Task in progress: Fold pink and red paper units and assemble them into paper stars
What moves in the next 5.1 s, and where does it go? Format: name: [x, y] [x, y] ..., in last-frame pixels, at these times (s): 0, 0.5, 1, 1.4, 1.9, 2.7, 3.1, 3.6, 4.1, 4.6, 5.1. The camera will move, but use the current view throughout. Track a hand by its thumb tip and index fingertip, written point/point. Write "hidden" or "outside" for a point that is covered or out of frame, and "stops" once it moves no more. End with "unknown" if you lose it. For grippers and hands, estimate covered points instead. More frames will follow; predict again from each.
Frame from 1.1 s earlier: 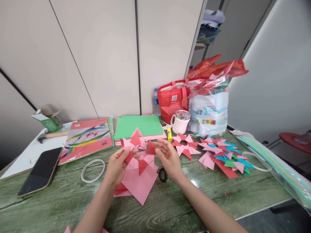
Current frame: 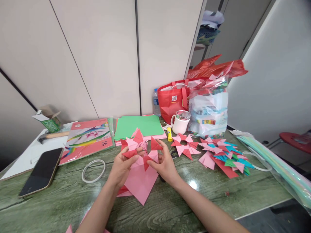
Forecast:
pink and red paper star: [141, 151] [142, 151] [142, 152] [138, 159] [142, 177] [143, 163] [141, 156] [142, 159] [144, 174] [145, 171] [146, 169]
folded pink paper unit: hidden hidden hidden hidden [150, 155] [159, 141] [164, 140] [163, 146] [162, 139] [154, 153] [154, 154]
left hand: [140, 155]/[138, 146] [143, 159]/[137, 142] [136, 151]/[135, 147] [133, 149]/[133, 150] [137, 158]/[138, 165] [136, 151]/[135, 148] [136, 152]/[135, 142] [137, 152]/[138, 152] [138, 155]/[138, 151] [140, 158]/[138, 157] [139, 158]/[138, 157]
right hand: [148, 161]/[156, 140] [149, 160]/[156, 140] [148, 161]/[155, 141] [148, 161]/[151, 143] [150, 159]/[146, 156] [160, 145]/[159, 146] [166, 143]/[167, 141] [164, 145]/[163, 145] [164, 145]/[163, 137] [153, 155]/[155, 154] [153, 157]/[157, 155]

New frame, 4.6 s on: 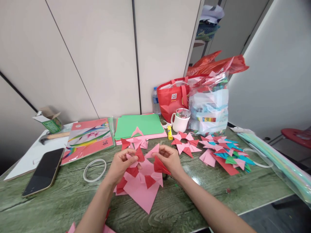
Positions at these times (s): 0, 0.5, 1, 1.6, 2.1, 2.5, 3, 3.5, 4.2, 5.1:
left hand: [140, 157]/[138, 156] [139, 157]/[138, 156] [140, 158]/[138, 155] [138, 157]/[135, 154] [138, 157]/[135, 155] [138, 157]/[135, 155] [139, 157]/[136, 154] [142, 155]/[139, 151] [145, 161]/[146, 164] [146, 163]/[147, 168]
right hand: [153, 154]/[155, 153] [153, 156]/[157, 154] [151, 160]/[155, 158] [153, 161]/[158, 159] [152, 160]/[158, 159] [152, 159]/[158, 158] [151, 160]/[156, 158] [150, 157]/[150, 151] [149, 158]/[148, 154] [149, 161]/[149, 157]

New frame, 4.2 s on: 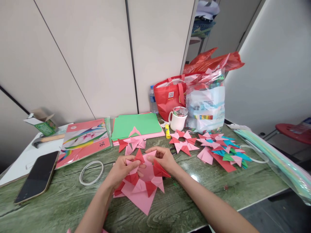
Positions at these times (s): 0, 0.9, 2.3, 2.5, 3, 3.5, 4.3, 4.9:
pink and red paper star: [144, 173] [145, 175] [140, 167] stops
left hand: [142, 162]/[144, 165] [144, 164]/[145, 169] [139, 158]/[141, 161] stops

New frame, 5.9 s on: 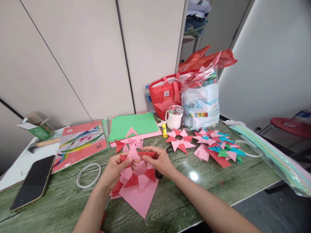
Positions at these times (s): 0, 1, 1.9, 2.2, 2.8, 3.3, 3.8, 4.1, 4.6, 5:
left hand: [134, 158]/[138, 161] [135, 159]/[138, 163] [136, 157]/[137, 157] [138, 160]/[140, 164] [137, 159]/[138, 166] [138, 159]/[140, 170] [136, 160]/[136, 163] [137, 163]/[137, 171] [138, 160]/[138, 166] [131, 153]/[131, 157]
right hand: [143, 158]/[140, 152] [143, 158]/[139, 154] [145, 153]/[144, 151] [144, 154]/[145, 153] [144, 154]/[148, 158] [144, 155]/[149, 158] [143, 155]/[149, 159] [142, 157]/[148, 161] [142, 155]/[147, 158] [142, 155]/[144, 160]

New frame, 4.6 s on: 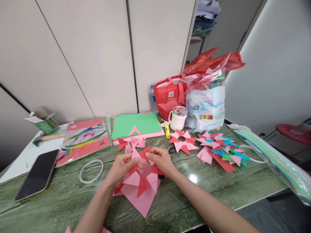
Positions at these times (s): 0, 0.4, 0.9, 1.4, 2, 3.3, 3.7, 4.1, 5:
pink and red paper star: [142, 171] [138, 162] [142, 154] [139, 153] [139, 152] [134, 141] [137, 145] [176, 128] [176, 140]
left hand: [141, 159]/[141, 164] [135, 151]/[135, 156] [139, 155]/[138, 154] [134, 151]/[135, 153] [136, 153]/[136, 157] [130, 149]/[128, 151] [132, 150]/[130, 151] [130, 150]/[127, 145] [120, 153]/[122, 148]
right hand: [146, 154]/[150, 157] [145, 154]/[147, 159] [151, 147]/[151, 153] [140, 164]/[145, 154] [140, 165]/[145, 153] [149, 149]/[150, 149] [149, 149]/[149, 160] [173, 140]/[170, 144] [158, 146]/[156, 141]

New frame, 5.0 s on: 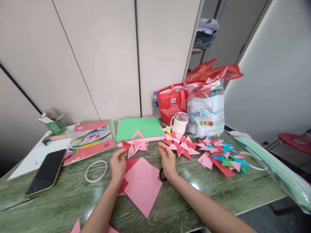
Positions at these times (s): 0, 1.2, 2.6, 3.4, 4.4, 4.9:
pink square paper sheets: [143, 186] [143, 186] [143, 186] [136, 179] [136, 176] [132, 177]
red square paper sheets: [126, 175] [126, 175] [120, 185] [121, 184] [122, 174] [118, 154]
folded pink paper unit: [141, 146] [138, 146] [147, 151] stops
left hand: [124, 154]/[126, 150] [127, 152]/[129, 149] [127, 171]/[129, 164] [116, 158]/[117, 163] [128, 154]/[128, 156] [104, 145]/[103, 144]
right hand: [160, 149]/[159, 144] [141, 149]/[135, 139] unknown

